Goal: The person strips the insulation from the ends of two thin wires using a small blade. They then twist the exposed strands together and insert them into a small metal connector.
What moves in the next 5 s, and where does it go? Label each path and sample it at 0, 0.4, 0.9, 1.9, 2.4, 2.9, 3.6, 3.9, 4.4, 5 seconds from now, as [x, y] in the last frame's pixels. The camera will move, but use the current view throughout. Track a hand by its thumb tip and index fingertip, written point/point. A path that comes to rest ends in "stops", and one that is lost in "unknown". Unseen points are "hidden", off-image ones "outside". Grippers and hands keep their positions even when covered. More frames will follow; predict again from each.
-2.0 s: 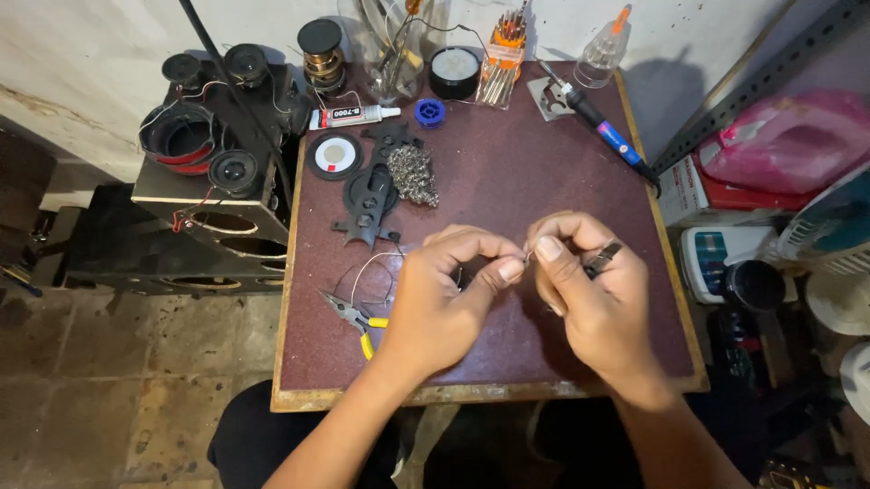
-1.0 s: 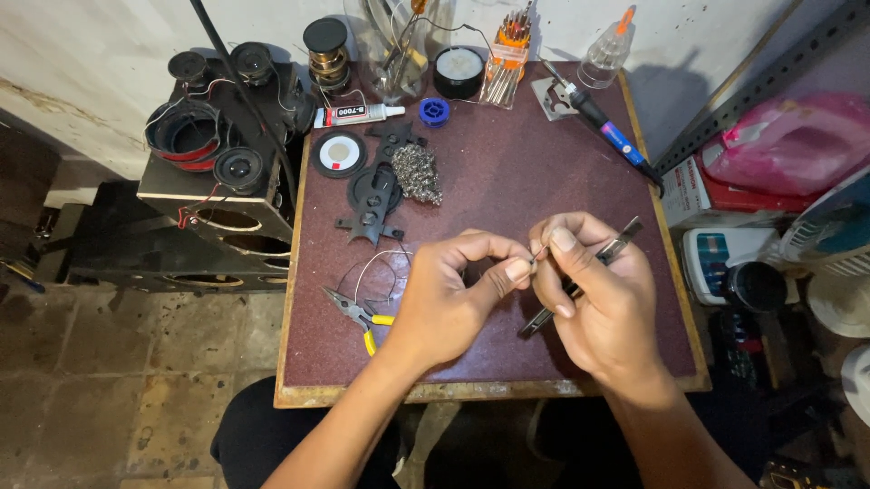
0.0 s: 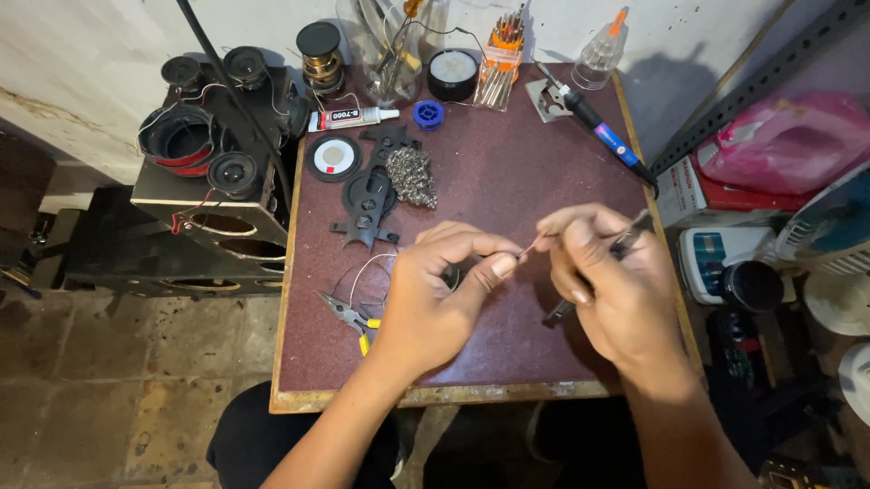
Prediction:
thin red and black wire pair: [527, 250] [532, 255] [527, 250] [531, 256] [526, 256] [529, 238] [500, 248] [519, 228] [485, 261] [472, 268]
slim metal craft knife: [598, 268] [612, 270] [625, 262] [613, 263] [602, 266] [635, 260] [557, 288] [592, 280] [548, 311] [544, 315]
left hand: [514, 256]/[520, 256] [519, 262]/[523, 271] [514, 259]/[522, 265] [521, 264]/[529, 270] [519, 262]/[524, 272] [493, 251]/[502, 233] [479, 248]/[488, 216] [444, 219]/[434, 178] [479, 244]/[483, 249] [468, 242]/[474, 253]
right hand: [572, 224]/[544, 228] [572, 223]/[566, 211] [556, 237]/[548, 236] [548, 245]/[537, 249] [548, 239]/[538, 246] [601, 213]/[595, 210] [521, 246]/[511, 233] [528, 240]/[527, 226] [491, 275]/[497, 267] [482, 288]/[485, 285]

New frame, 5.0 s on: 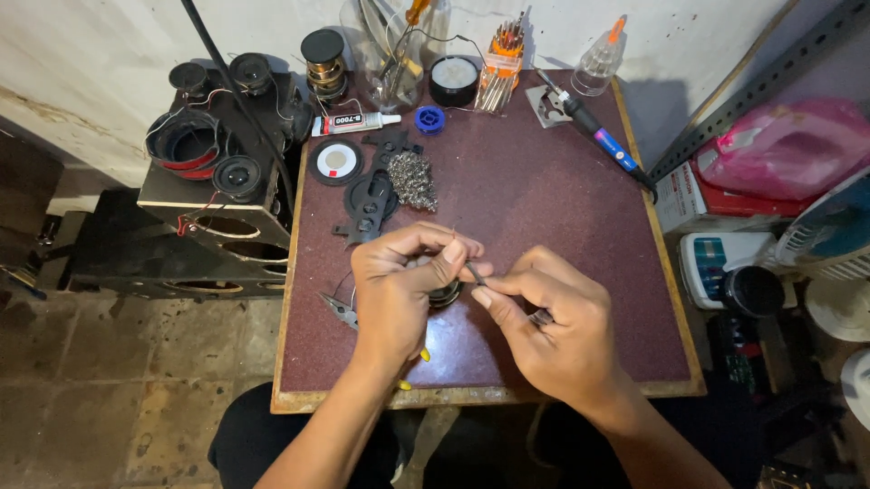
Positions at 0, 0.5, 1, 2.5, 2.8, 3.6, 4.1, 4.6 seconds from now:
thin red and black wire pair: [472, 270] [468, 272] [476, 271] [512, 269] [518, 262] [515, 300] [514, 289] [520, 262]
slim metal craft knife: [541, 316] [541, 317] [563, 282] [536, 260] stops
left hand: [468, 245]/[473, 255] [460, 239]/[463, 251] [473, 238]/[482, 238] [508, 278]/[515, 268] [503, 272]/[511, 265] [514, 290]/[530, 276] [527, 300]/[532, 275] [513, 268]/[526, 272]
right hand: [481, 290]/[484, 287] [479, 293]/[482, 290] [507, 273]/[496, 267] [517, 259]/[512, 257] [548, 251]/[541, 246] [533, 242]/[530, 240] [537, 239]/[533, 237] [534, 238]/[532, 246]

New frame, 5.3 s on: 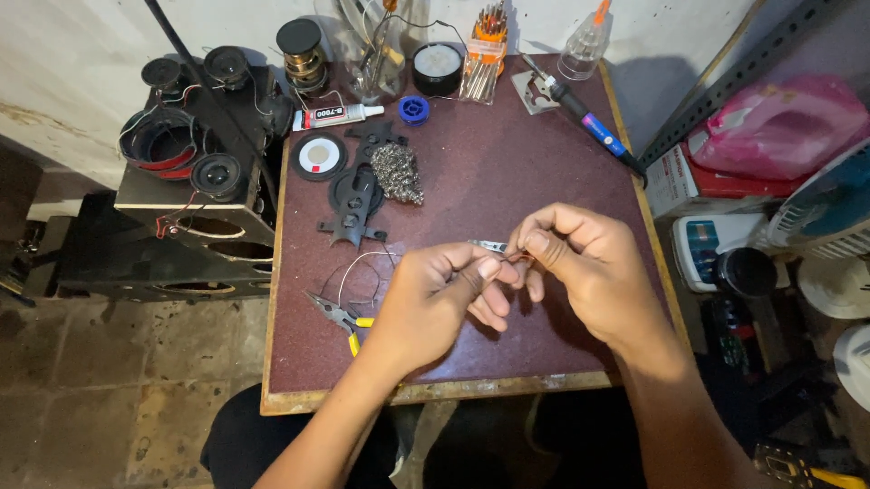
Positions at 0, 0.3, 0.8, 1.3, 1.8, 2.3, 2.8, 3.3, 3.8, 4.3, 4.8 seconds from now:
thin red and black wire pair: [513, 258] [511, 258] [497, 249] [502, 251] [505, 275] [495, 259] [490, 258] [475, 267] [474, 271] [477, 268] [483, 273]
left hand: [495, 261]/[514, 276] [494, 261]/[514, 278] [487, 249]/[502, 267] [493, 258]/[505, 261] [502, 276]/[494, 297] [488, 256]/[495, 276] [484, 265]/[485, 281] [476, 276]/[466, 293] [480, 281]/[458, 298] [471, 269]/[477, 287] [475, 266]/[487, 281]
right hand: [529, 229]/[517, 241] [529, 229]/[518, 242] [512, 266]/[507, 217] [517, 242]/[512, 236] [514, 263]/[512, 269] [507, 249]/[503, 256] [502, 255]/[494, 243] [488, 278]/[491, 264] [496, 283]/[491, 269] [497, 259]/[485, 248] [496, 257]/[484, 256]

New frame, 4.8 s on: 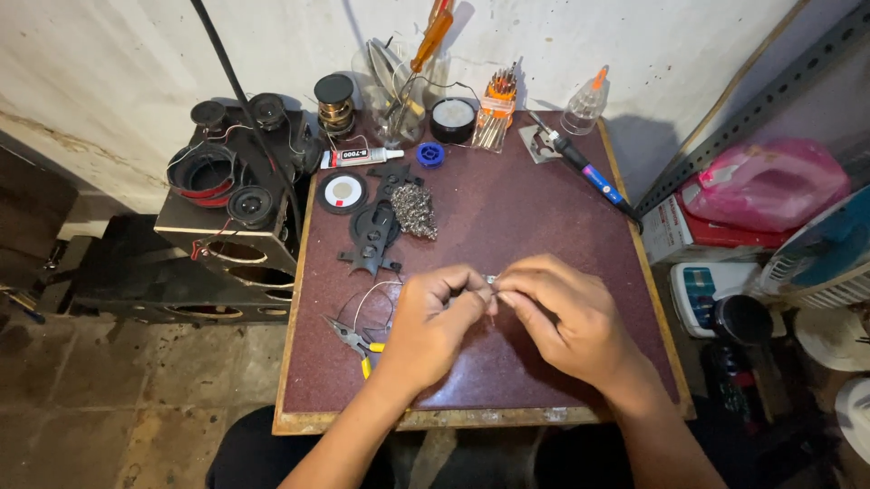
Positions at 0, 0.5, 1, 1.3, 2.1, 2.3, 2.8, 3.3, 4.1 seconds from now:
thin red and black wire pair: [492, 302] [487, 299] [478, 282] [479, 282] [480, 283] [480, 284] [483, 286] [485, 284] [479, 275]
slim metal craft knife: [540, 291] [540, 291] [528, 279] [542, 252] [518, 282] [519, 282] [524, 283] [525, 282] [545, 280]
left hand: [484, 295]/[495, 310] [485, 287]/[490, 290] [471, 281]/[481, 282] [470, 272]/[479, 269] [469, 274]/[478, 261] [473, 274]/[480, 269] [479, 274]/[487, 274] [482, 277]/[490, 277] [474, 271]/[483, 270]
right hand: [505, 288]/[493, 286] [537, 262]/[519, 264] [519, 284]/[525, 273] [523, 263]/[538, 250] [504, 286]/[507, 271] [500, 283]/[506, 273] [503, 281]/[506, 274] [503, 280]/[509, 274] [515, 285]/[516, 250]

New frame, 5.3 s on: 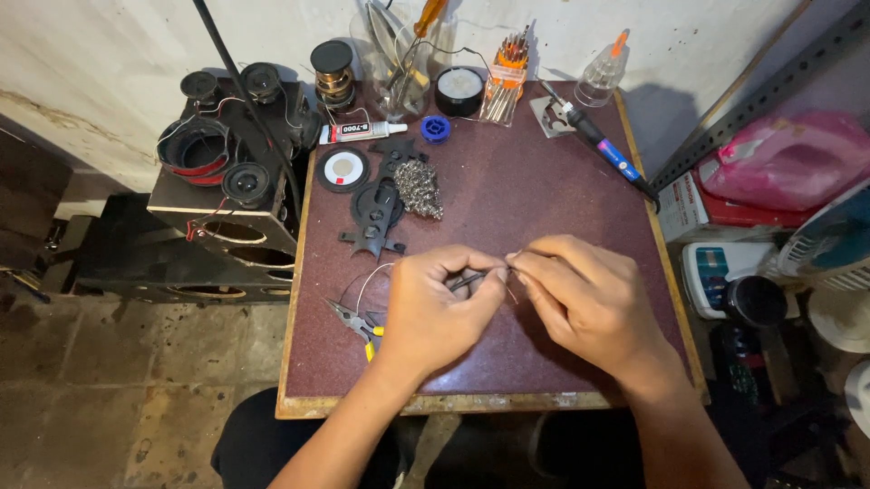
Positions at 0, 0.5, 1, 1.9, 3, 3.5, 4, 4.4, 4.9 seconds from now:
thin red and black wire pair: [504, 276] [491, 282] [495, 283] [500, 273] [489, 285] [501, 288] [483, 281] [491, 284] [500, 294]
left hand: [503, 273]/[512, 270] [493, 288]/[484, 302] [498, 291]/[487, 307] [505, 278]/[508, 276] [523, 288]/[523, 286] [516, 283]/[527, 281] [513, 277]/[517, 274] [519, 282]/[522, 282] [512, 283]/[517, 287]
right hand: [521, 265]/[511, 265] [501, 284]/[505, 286] [507, 282]/[510, 291] [536, 254]/[521, 274] [549, 260]/[534, 276] [537, 252]/[534, 288] [545, 265]/[534, 249] [536, 265]/[530, 273] [529, 259]/[524, 282]

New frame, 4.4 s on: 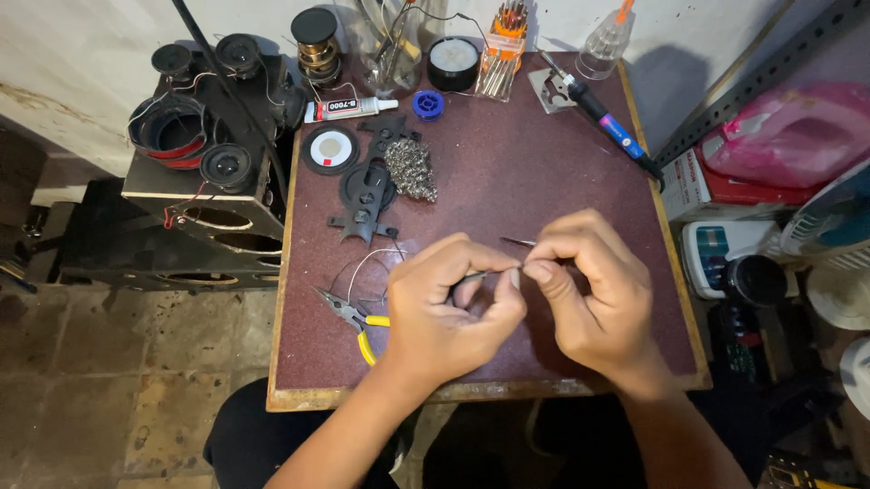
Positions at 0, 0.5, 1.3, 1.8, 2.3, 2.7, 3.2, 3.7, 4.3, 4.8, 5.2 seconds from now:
thin red and black wire pair: [487, 273] [497, 283] [523, 276] [505, 263] [500, 260] [503, 273] [504, 275] [486, 258] [504, 278] [513, 278] [512, 278]
left hand: [517, 270]/[520, 270] [509, 272]/[515, 276] [509, 275]/[519, 276] [503, 270]/[502, 271] [497, 263]/[486, 288] [504, 273]/[486, 297] [502, 278]/[488, 300] [478, 258]/[479, 289] [501, 274]/[503, 302] [512, 269]/[520, 276] [510, 272]/[519, 269]
right hand: [536, 252]/[529, 260] [528, 245]/[522, 270] [524, 242]/[527, 291] [529, 262]/[514, 248] [517, 263]/[510, 255] [521, 273]/[514, 296] [523, 273]/[521, 291] [507, 266]/[511, 232] [531, 253]/[520, 260] [544, 240]/[531, 266] [542, 241]/[528, 264]

